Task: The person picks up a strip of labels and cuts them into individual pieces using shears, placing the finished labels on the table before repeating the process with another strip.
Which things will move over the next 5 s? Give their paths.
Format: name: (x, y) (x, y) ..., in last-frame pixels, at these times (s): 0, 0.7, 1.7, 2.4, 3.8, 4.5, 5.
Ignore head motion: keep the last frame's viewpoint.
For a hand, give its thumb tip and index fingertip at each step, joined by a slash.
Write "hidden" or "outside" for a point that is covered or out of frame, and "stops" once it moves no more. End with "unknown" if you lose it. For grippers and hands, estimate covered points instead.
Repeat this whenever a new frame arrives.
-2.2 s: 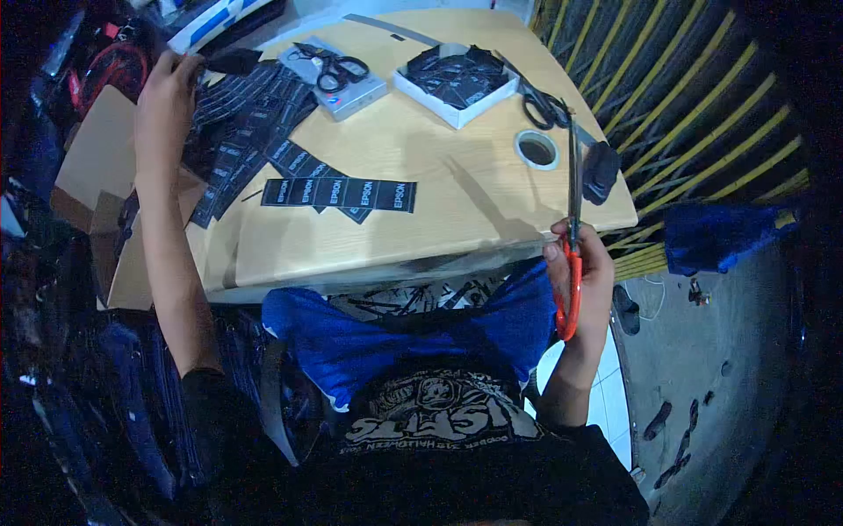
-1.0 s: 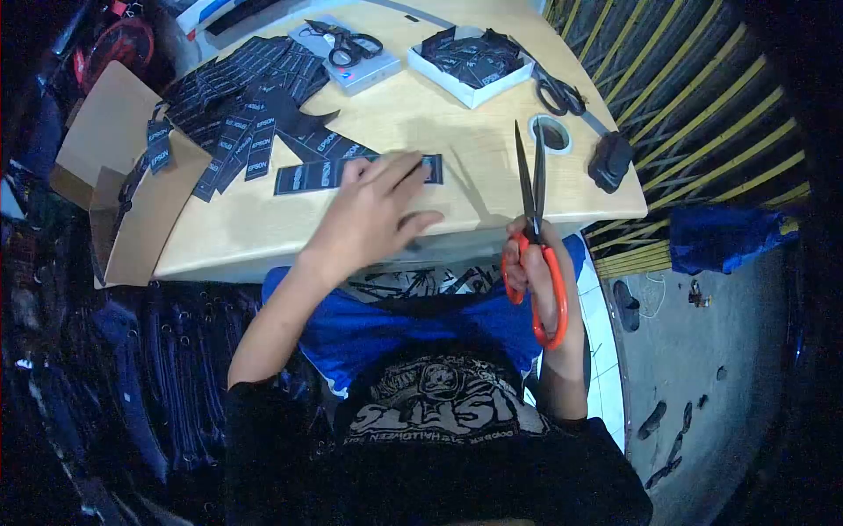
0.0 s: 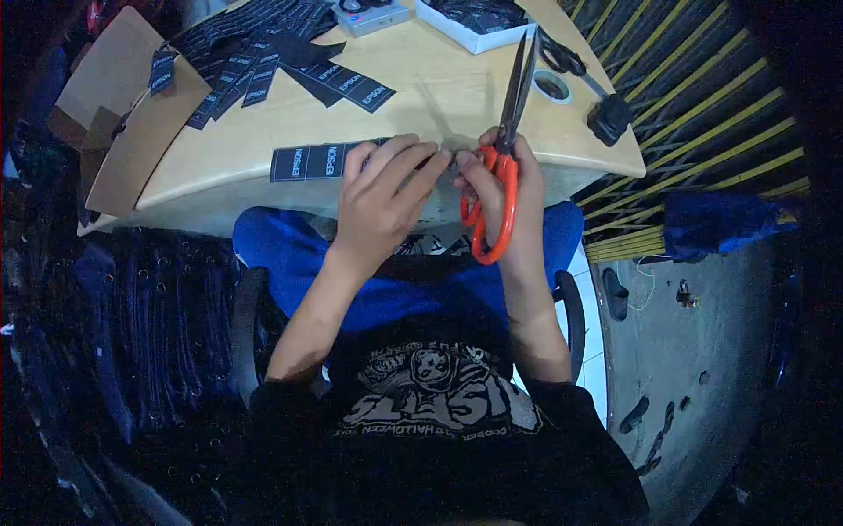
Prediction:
orange-handled shears: (503, 147) (522, 142) (488, 231) (487, 231) (479, 224) stops
black EPSON label strip: (345, 160) (393, 145) (405, 125) (399, 133) (391, 153) (390, 159) (392, 163)
left hand: (428, 186)/(443, 157) (440, 164)/(443, 147) (459, 144)/(437, 129) (459, 145)/(436, 132) (456, 176)/(435, 170) (452, 180)/(432, 168) (451, 174)/(426, 162)
right hand: (466, 154)/(481, 145) (469, 153)/(492, 136) (442, 261)/(461, 218) (446, 253)/(466, 207) (435, 245)/(457, 200) stops

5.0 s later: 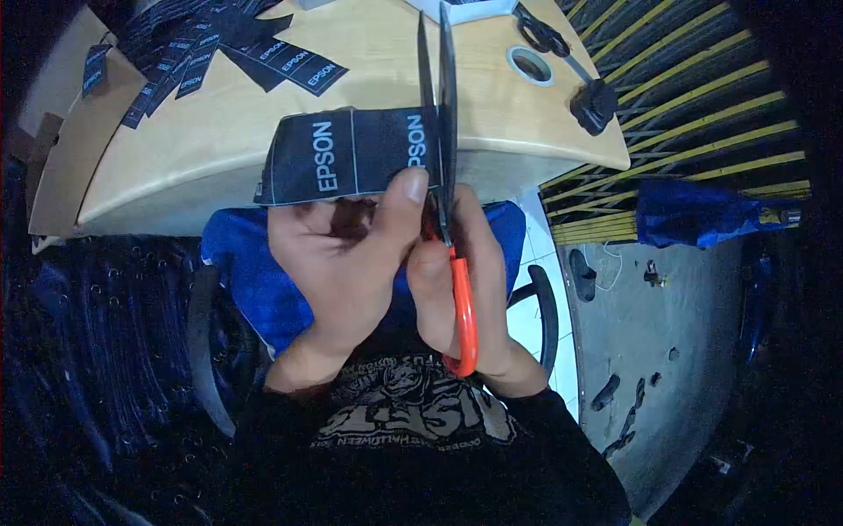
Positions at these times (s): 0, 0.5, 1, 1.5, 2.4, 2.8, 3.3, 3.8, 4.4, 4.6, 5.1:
orange-handled shears: (444, 226) (448, 225) (446, 192) (474, 166) (463, 235) (459, 233) (455, 231) (460, 228) (466, 217) (463, 213) (464, 199)
black EPSON label strip: (327, 155) (334, 157) (330, 153) (335, 160) (338, 92) (356, 106) (348, 106) (352, 103) (369, 95) (367, 94) (377, 99)
left hand: (407, 167)/(373, 150) (405, 173)/(367, 142) (404, 175)/(376, 150) (375, 190)/(355, 132) (381, 87)/(385, 89) (414, 113)/(402, 87) (410, 114)/(397, 89) (415, 110)/(402, 86) (430, 106)/(418, 93) (425, 106)/(419, 95) (428, 107)/(424, 102)
right hand: (382, 258)/(421, 190) (385, 243)/(418, 188) (404, 220)/(421, 185) (428, 179)/(431, 170) (415, 263)/(435, 230) (401, 268)/(427, 220) (398, 265)/(423, 220) (395, 246)/(427, 220) (404, 241)/(437, 206) (399, 229)/(434, 207) (399, 220)/(438, 196)

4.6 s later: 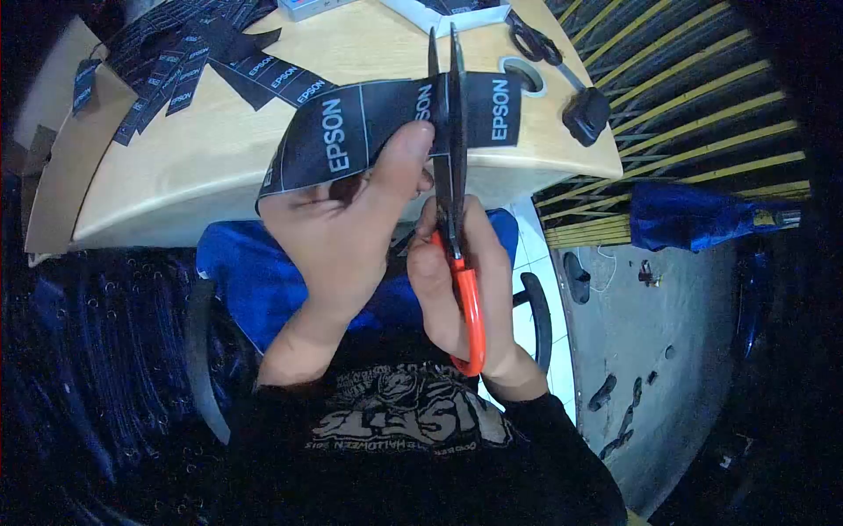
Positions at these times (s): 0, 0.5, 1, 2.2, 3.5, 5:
orange-handled shears: (453, 237) (454, 224) (449, 222) (436, 217) (434, 218) (431, 193)
black EPSON label strip: (356, 126) (366, 130) (359, 128) (347, 138) (340, 140) (347, 124)
left hand: (414, 138)/(408, 126) (417, 137)/(413, 131) (413, 136)/(406, 136) (400, 148)/(395, 153) (402, 132)/(404, 136) (409, 133)/(402, 138)
right hand: (391, 256)/(424, 230) (391, 248)/(429, 220) (401, 256)/(410, 192) (399, 266)/(405, 190) (400, 271)/(404, 175) (384, 223)/(400, 173)

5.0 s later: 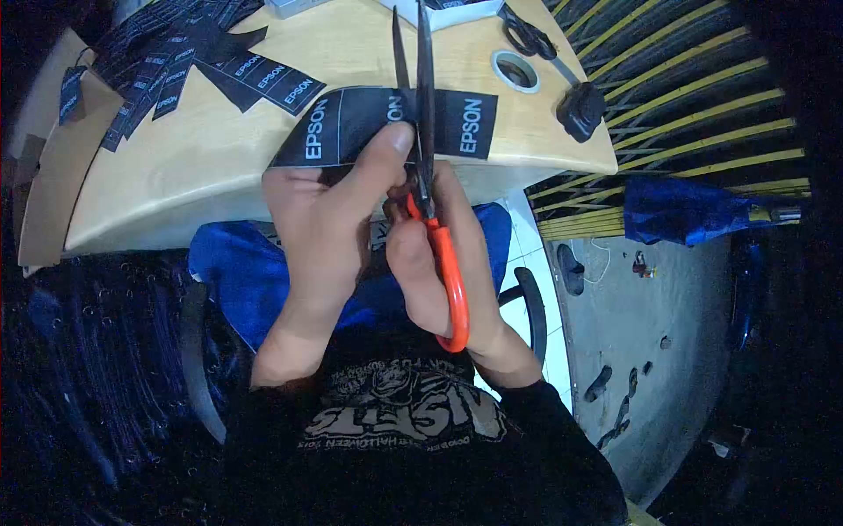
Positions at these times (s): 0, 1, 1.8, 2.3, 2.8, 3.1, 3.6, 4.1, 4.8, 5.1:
orange-handled shears: (425, 197) (421, 164) (415, 155) (438, 160) (455, 143) (469, 129) (443, 215) (415, 256) stops
black EPSON label strip: (336, 126) (340, 118) (333, 114) (313, 159) (315, 173) (319, 167) (311, 139) (328, 142) (319, 150) (320, 153)
left hand: (402, 135)/(395, 140) (402, 121)/(405, 125) (398, 123)/(399, 119) (370, 162)/(369, 145) (351, 181)/(357, 166) (354, 178)/(350, 148) (339, 137)/(342, 129) (360, 138)/(356, 122) (361, 149)/(360, 141) (365, 155)/(362, 144)
right hand: (377, 232)/(393, 175) (399, 163)/(396, 174) (394, 160)/(394, 171) (402, 166)/(401, 175) (429, 160)/(421, 163) (440, 143)/(429, 144) (403, 238)/(416, 220) (361, 283)/(394, 232) (355, 286)/(392, 222) (356, 284)/(392, 220)

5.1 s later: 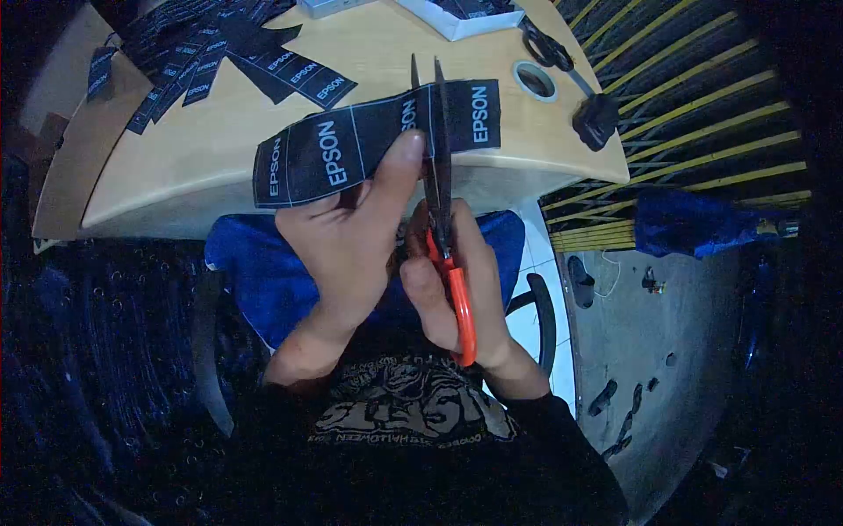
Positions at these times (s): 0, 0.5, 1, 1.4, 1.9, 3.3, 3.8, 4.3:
orange-handled shears: (443, 239) (443, 240) (444, 229) (443, 227) (442, 225) (448, 224) (448, 218) (448, 210)
left hand: (407, 143)/(405, 133) (411, 141)/(409, 130) (413, 143)/(411, 132) (411, 140)/(408, 130) (413, 143)/(413, 141) (414, 143)/(408, 131) (417, 149)/(415, 145) (423, 149)/(421, 145)
right hand: (388, 266)/(424, 208) (392, 259)/(424, 217) (401, 254)/(422, 222) (399, 250)/(419, 214) (395, 244)/(415, 208) (404, 265)/(421, 179) (408, 256)/(419, 183) (409, 238)/(422, 175)

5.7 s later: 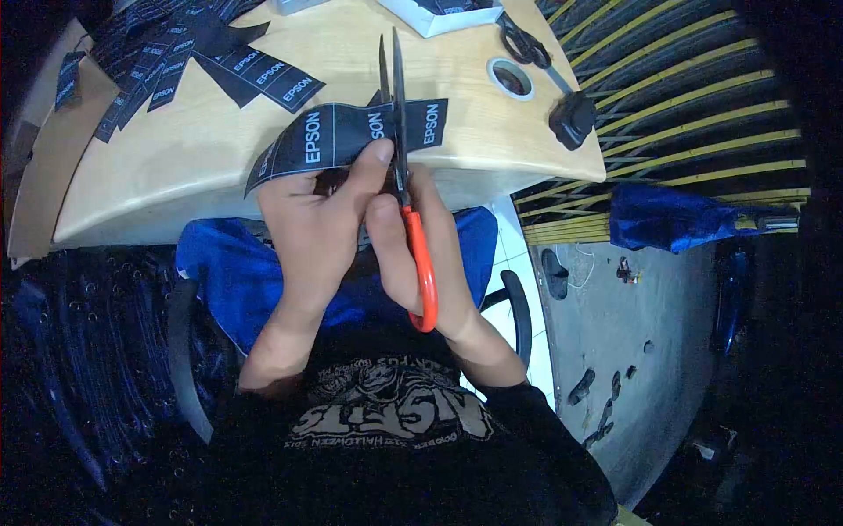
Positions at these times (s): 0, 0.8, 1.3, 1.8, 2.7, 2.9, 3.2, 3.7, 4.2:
orange-handled shears: (402, 191) (395, 183) (395, 191) (401, 186) (401, 160) (398, 160) (396, 154) (462, 120) (470, 135)
black EPSON label strip: (335, 135) (326, 126) (311, 125) (318, 132) (329, 118) (322, 121) (321, 120) (316, 124) (341, 162)
single black EPSON label: hidden hidden hidden (434, 143) (426, 136) (423, 136) (419, 135) (401, 127) (401, 127)
left hand: (385, 142)/(378, 149) (375, 137)/(369, 148) (358, 110)/(364, 119) (370, 122)/(371, 127) (378, 106)/(380, 123) (369, 111)/(374, 126) (370, 105)/(374, 122) (351, 125)/(357, 119) (359, 167)/(372, 158)
right hand: (360, 207)/(388, 183) (365, 189)/(375, 186) (365, 197)/(373, 188) (370, 201)/(380, 186) (392, 163)/(379, 172) (388, 165)/(376, 173) (386, 159)/(375, 171) (455, 111)/(423, 141) (436, 159)/(430, 145)

